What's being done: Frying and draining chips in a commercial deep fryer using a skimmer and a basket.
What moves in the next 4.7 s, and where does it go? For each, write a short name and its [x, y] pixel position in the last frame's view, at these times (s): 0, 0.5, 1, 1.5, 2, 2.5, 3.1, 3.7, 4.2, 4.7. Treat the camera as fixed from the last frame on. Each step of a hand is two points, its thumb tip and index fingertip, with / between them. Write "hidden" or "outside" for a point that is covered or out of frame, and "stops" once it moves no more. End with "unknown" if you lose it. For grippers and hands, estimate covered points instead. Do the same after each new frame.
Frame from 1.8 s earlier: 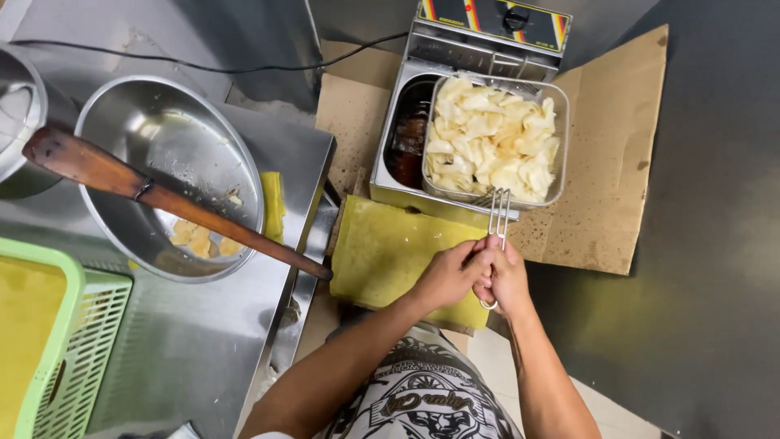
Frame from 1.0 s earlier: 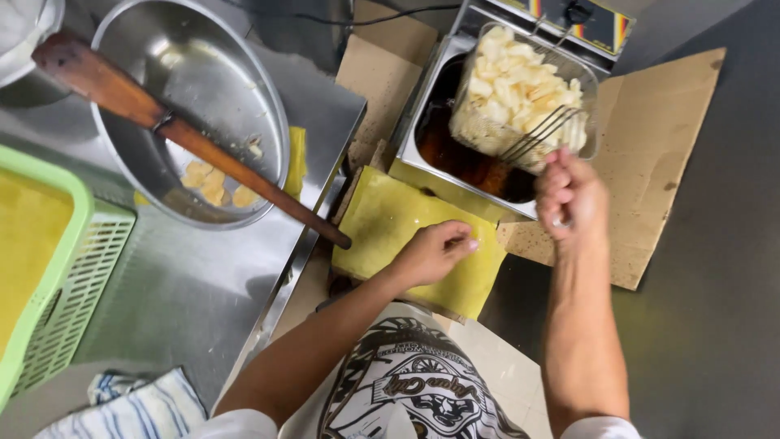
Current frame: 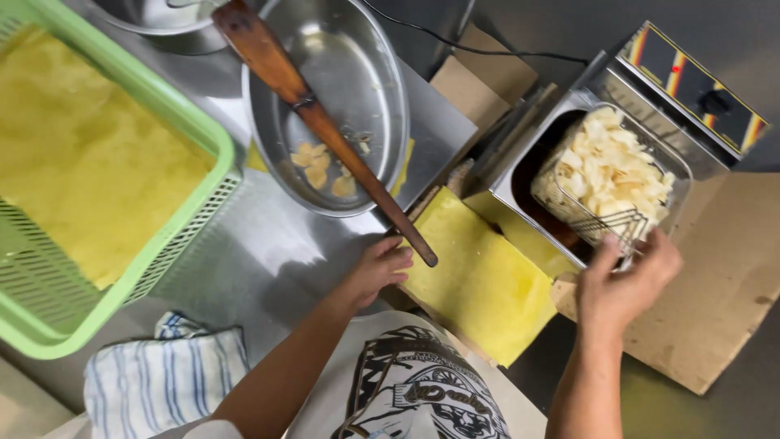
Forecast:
wire fryer basket of chips: [609, 178] [628, 186] [628, 186] [695, 200] [746, 229] [739, 228] [730, 228] [729, 232] [727, 235] [708, 206]
mesh skimmer with long wooden handle: [303, 101] [324, 88] [641, 272] [727, 434] [671, 363] [640, 302] [626, 293] [604, 279] [645, 342] [720, 412]
left hand: [411, 251]/[401, 241] [386, 205]/[399, 205] [536, 285]/[533, 289] [687, 289]/[689, 280] outside unknown
right hand: [611, 236]/[657, 227] [405, 241]/[409, 215] [580, 383]/[572, 367] outside outside/[630, 424] [637, 372]/[626, 356] [635, 368]/[639, 364] [608, 358]/[601, 329] outside/[638, 404] outside

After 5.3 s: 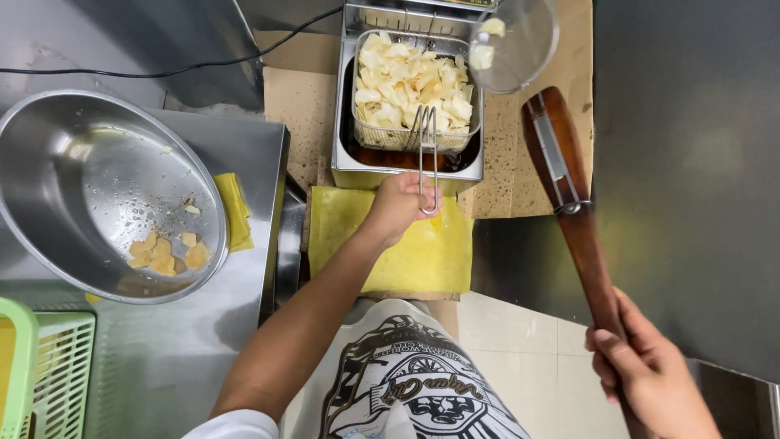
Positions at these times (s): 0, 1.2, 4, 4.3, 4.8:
wire fryer basket of chips: [413, 91] [421, 49] outside outside hidden
mesh skimmer with long wooden handle: [572, 207] [585, 181] [460, 189] [486, 223] [523, 177]
left hand: [431, 200]/[431, 180] [444, 144]/[447, 154] outside outside [303, 286]/[307, 274]
right hand: [599, 334]/[597, 283] [578, 298]/[589, 253] [481, 289]/[475, 268] [486, 308]/[494, 305] [569, 243]/[561, 206]

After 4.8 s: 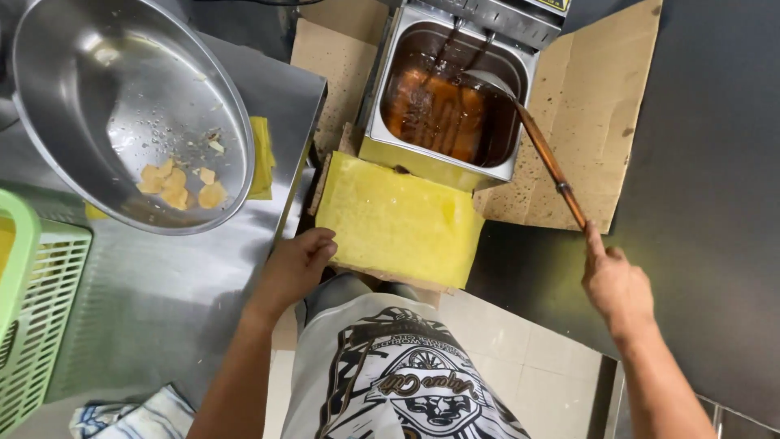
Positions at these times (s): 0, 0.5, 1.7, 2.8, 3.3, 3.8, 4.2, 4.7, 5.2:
mesh skimmer with long wooden handle: [563, 187] [560, 158] [496, 168] [598, 159] [556, 176] [515, 179] [579, 173] [547, 167] [526, 173]
left hand: [331, 248]/[333, 237] [323, 260]/[325, 249] [309, 263]/[314, 255] [325, 191]/[328, 183] [334, 228]/[333, 219] [315, 229]/[314, 221] [302, 223]/[286, 193] [307, 231]/[286, 202] [310, 231]/[287, 204]
right hand: [595, 259]/[593, 223] [612, 207]/[601, 181] [526, 207]/[545, 206] [629, 207]/[640, 177] [592, 209]/[597, 188] [543, 218]/[551, 197] [605, 222]/[618, 195] [572, 207]/[579, 193] [555, 207]/[561, 182]

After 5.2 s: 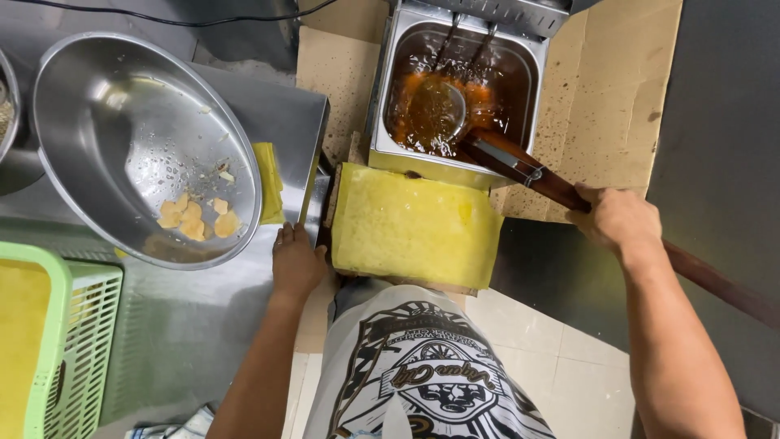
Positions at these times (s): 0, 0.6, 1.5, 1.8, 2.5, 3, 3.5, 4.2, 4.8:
mesh skimmer with long wooden handle: [535, 176] [574, 164] [543, 169] [547, 176] [543, 193] [578, 159] [532, 174] [576, 181] [540, 176]
left hand: [321, 249]/[297, 224] [319, 244]/[297, 227] [464, 262]/[459, 251] [494, 259]/[491, 242] [472, 257]/[466, 241] [468, 267]/[463, 250] [462, 267]/[456, 249] [462, 265]/[457, 248] [455, 266]/[449, 249]
right hand: [568, 212]/[574, 182] [613, 216]/[632, 180] [586, 204]/[591, 178] [587, 214]/[590, 186] [575, 244]/[588, 219] [633, 205]/[619, 168] [569, 213]/[576, 183] [604, 239]/[622, 207] [578, 214]/[581, 188]

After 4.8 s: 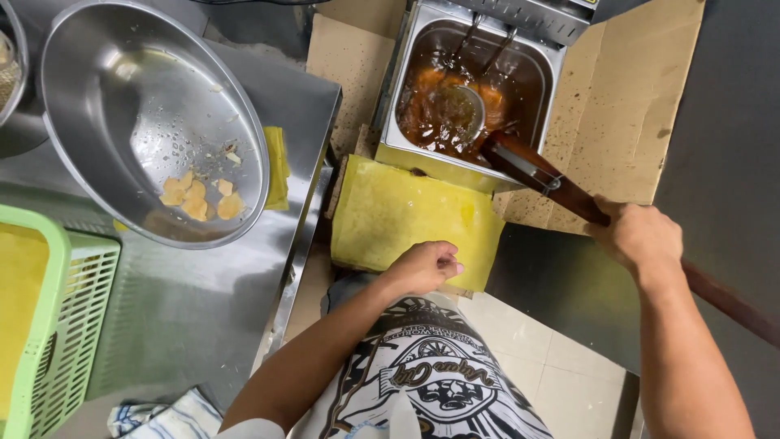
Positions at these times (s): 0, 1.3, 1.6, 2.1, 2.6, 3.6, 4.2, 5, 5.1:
mesh skimmer with long wooden handle: [552, 184] [516, 230] [446, 200] [344, 195] [365, 191] [594, 127] [588, 179] [534, 206] [533, 214]
left hand: [462, 266]/[456, 249] [479, 278]/[462, 283] [460, 247]/[463, 249] [382, 216]/[397, 213] [400, 214]/[401, 224] [452, 259]/[453, 250] [430, 256]/[431, 246] [440, 254]/[440, 246] [441, 254]/[441, 247]
right hand: [588, 224]/[592, 198] [524, 278]/[529, 289] [480, 252]/[481, 246] [415, 231]/[398, 203] [408, 235]/[401, 220] [653, 170]/[632, 144] [632, 199]/[628, 195] [572, 243]/[563, 232] [570, 249]/[560, 236]

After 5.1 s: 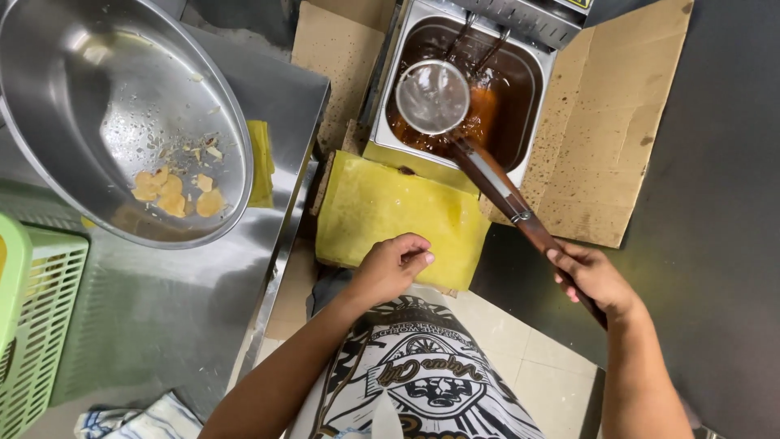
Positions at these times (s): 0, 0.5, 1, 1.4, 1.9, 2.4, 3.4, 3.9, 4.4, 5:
mesh skimmer with long wooden handle: [520, 217] [592, 160] [557, 183] [527, 179] [561, 201] [578, 180] [526, 232] [596, 227] [620, 229] [532, 230]
right hand: [555, 253]/[546, 240] [628, 197]/[624, 169] [595, 207]/[596, 188] [564, 207]/[559, 190] [592, 245]/[597, 226] [609, 214]/[612, 196] [544, 277]/[542, 265] [600, 282]/[599, 292] [609, 288]/[614, 295] [529, 275]/[534, 288]

